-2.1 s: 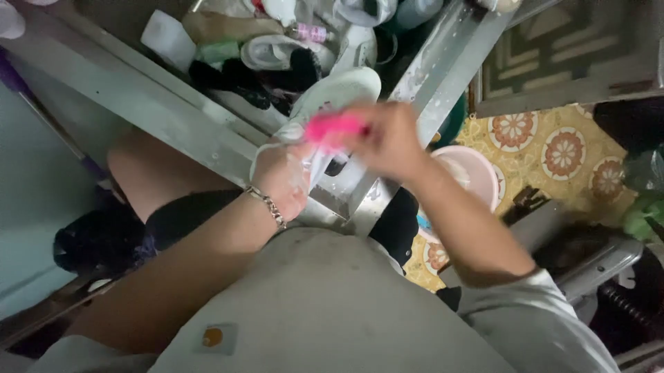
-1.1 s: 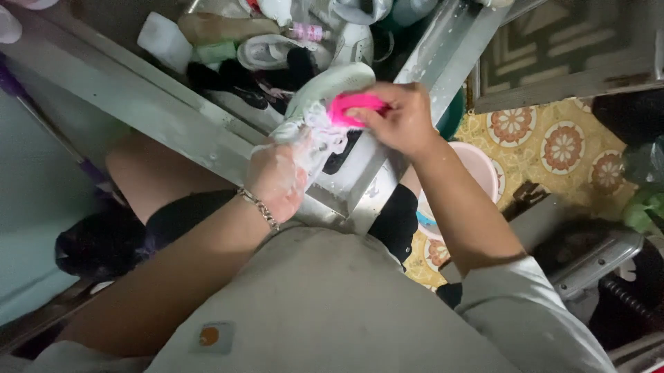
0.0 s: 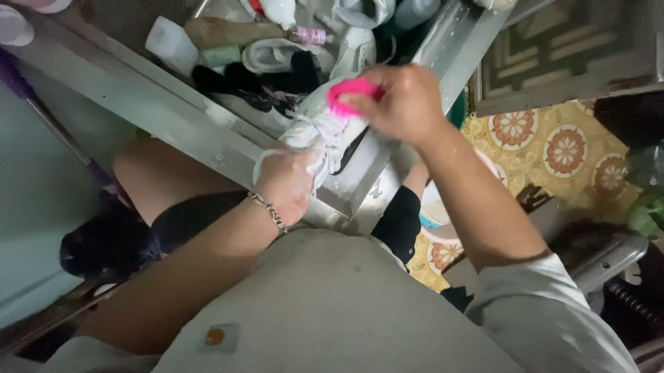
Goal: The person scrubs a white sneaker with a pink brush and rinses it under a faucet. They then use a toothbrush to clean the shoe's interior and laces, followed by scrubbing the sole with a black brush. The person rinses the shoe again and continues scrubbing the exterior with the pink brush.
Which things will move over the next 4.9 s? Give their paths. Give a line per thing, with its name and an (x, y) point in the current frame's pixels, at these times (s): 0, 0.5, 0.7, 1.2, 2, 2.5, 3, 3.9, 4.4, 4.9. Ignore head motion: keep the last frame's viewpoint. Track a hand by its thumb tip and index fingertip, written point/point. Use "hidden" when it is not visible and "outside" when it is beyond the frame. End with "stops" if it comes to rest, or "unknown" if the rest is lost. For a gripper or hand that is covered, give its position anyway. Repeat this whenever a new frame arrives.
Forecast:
white sneaker: (320, 126) (314, 119) (271, 100) (264, 95) (301, 106) (303, 107) (306, 122) (315, 109) (309, 117) (312, 112)
pink scrub brush: (355, 95) (359, 94) (354, 81) (346, 92) (329, 115) (341, 103) (347, 98) (328, 135) (352, 101) (342, 120)
left hand: (313, 165)/(308, 159) (304, 171)/(297, 148) (271, 157)/(265, 152) (253, 143)/(256, 153) (294, 141)/(298, 144) (295, 134)/(296, 139) (300, 185)/(297, 179) (305, 159)/(300, 146) (312, 143)/(301, 136) (305, 110)/(313, 106)
right hand: (333, 98)/(348, 94) (346, 98)/(355, 93) (350, 96)/(360, 84) (295, 147)/(303, 124) (310, 124)/(316, 111) (322, 107)/(330, 96) (332, 97)/(338, 88) (315, 138)/(321, 132) (325, 104)/(332, 99) (318, 119)/(326, 111)

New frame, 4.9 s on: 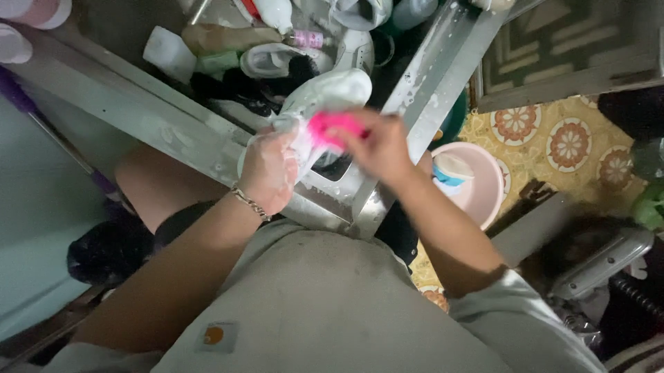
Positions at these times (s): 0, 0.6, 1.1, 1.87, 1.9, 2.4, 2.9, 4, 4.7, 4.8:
white sneaker: (308, 120) (307, 125) (310, 117) (296, 109) (295, 108) (264, 107) (252, 102) (215, 84) stops
pink scrub brush: (337, 130) (360, 113) (330, 146) (347, 104) (321, 126) (343, 71) (302, 50) stops
left hand: (301, 119)/(309, 114) (292, 163)/(299, 159) (274, 164)/(292, 149) (267, 133)/(273, 142) (268, 130)/(274, 140) (226, 144)/(245, 145) (222, 142)/(239, 137) (197, 120)/(227, 113) stops
right hand: (313, 129)/(321, 121) (340, 114)/(346, 105) (318, 132)/(324, 129) (328, 108)/(335, 108) (310, 124)/(316, 124) (337, 71)/(349, 65) outside outside outside outside

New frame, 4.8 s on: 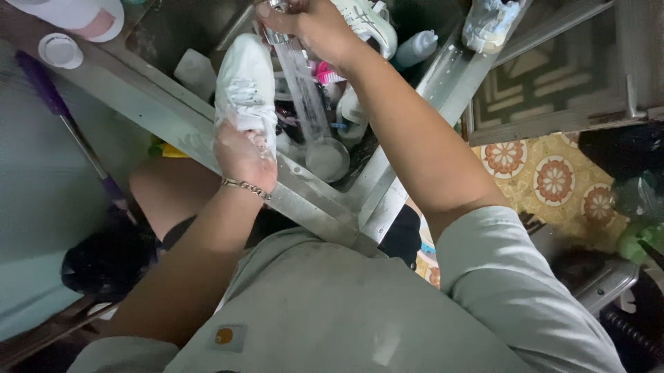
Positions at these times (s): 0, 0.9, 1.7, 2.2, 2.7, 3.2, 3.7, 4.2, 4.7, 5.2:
white sneaker: (247, 97) (319, 72) (322, 62) (321, 35) (334, 29) (332, 31) (324, 33) (329, 31) (335, 24) (329, 30)
chrome faucet spray head: (277, 25) outside outside stops
left hand: (228, 126)/(249, 124) (297, 78)/(312, 75) (301, 75)/(303, 74) (272, 56)/(306, 48) (312, 49)/(323, 39) (324, 63)/(326, 40) (321, 26)/(317, 28) (327, 32)/(336, 33) (321, 39)/(324, 31) (322, 23)/(333, 37)
right hand: (263, 14)/(265, 9) outside (342, 40)/(340, 44) (357, 1)/outside outside outside outside/(337, 4) outside/(350, 6) outside outside/(334, 10)

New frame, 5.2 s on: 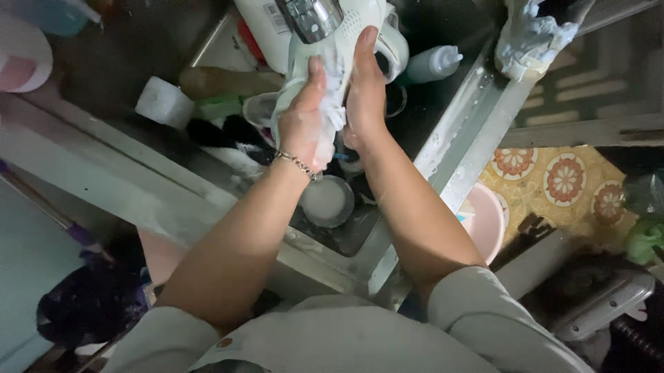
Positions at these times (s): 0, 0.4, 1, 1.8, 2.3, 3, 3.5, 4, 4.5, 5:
white sneaker: (327, 67) (336, 65) (313, 69) (328, 59) (322, 69) (342, 55) (364, 52) (372, 47) (375, 35) (360, 44)
left hand: (318, 63)/(331, 69) (318, 62)/(334, 56) (325, 59)/(321, 76) (309, 48)/(329, 82) (318, 50)/(328, 73) (358, 59)/(347, 64) (382, 74)/(375, 59) (386, 59)/(372, 53) (366, 92)/(339, 90) (360, 59)/(327, 79)
right hand: (372, 34)/(332, 38) (383, 35)/(340, 54) (313, 65)/(330, 59) (344, 35)/(349, 33) (353, 39)/(340, 44) (383, 30)/(347, 32) (423, 39)/(407, 18) (421, 49)/(419, 32) (412, 10)/(408, 67) (374, 23)/(345, 20)

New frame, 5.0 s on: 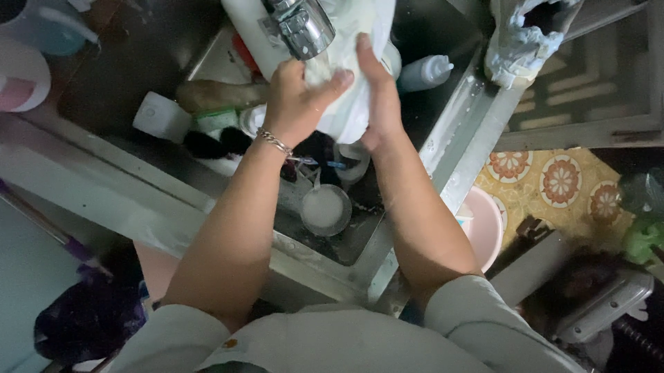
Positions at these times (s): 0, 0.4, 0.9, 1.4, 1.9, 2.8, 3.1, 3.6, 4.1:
white sneaker: (351, 60) (356, 65) (358, 81) (360, 73) (374, 70) (366, 81) (314, 99) (202, 156) (197, 160)
pink scrub brush: hidden hidden hidden hidden hidden hidden (355, 106) (355, 106) (312, 110)
left hand: (351, 75)/(320, 94) (346, 49)/(314, 92) (359, 81)/(357, 74) (364, 102)/(349, 87) (383, 118)/(352, 77) (336, 107)/(326, 131) (314, 129)/(297, 99) (194, 185)/(180, 187) (202, 200)/(186, 186)
right hand: (364, 41)/(336, 37) (367, 52)/(350, 47) (372, 70)/(347, 68) (376, 53)/(345, 53) (398, 57)/(365, 46) (362, 93)/(406, 66) (344, 88)/(317, 97) (299, 105)/(290, 104) (327, 110)/(339, 91)

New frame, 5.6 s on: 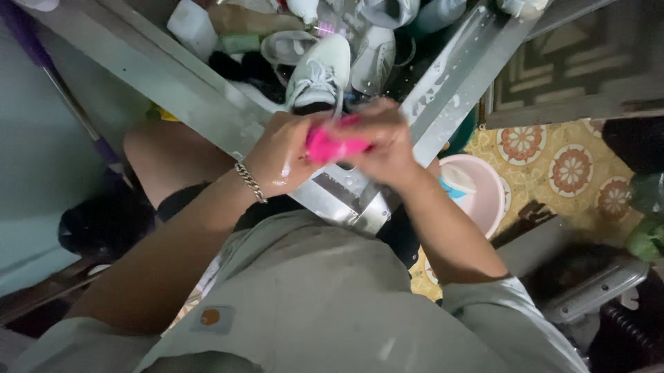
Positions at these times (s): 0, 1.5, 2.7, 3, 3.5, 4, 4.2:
white sneaker: (316, 93) (317, 93) (301, 97) (268, 93) (265, 93) (322, 106) (323, 102)
pink scrub brush: (338, 141) (358, 100) (368, 83) (356, 85) (338, 89) (348, 98) (338, 112)
left hand: (337, 155)/(336, 143) (326, 151)/(327, 120) (302, 162)/(288, 104) (266, 151)/(249, 96) (280, 152)/(250, 94) (328, 157)/(330, 96) (325, 157)/(321, 116)
right hand: (324, 164)/(326, 137) (310, 156)/(311, 136) (357, 82)/(361, 66) (340, 137)/(339, 131) (332, 103)/(352, 84) (348, 98)/(352, 93) (325, 120)/(341, 114)

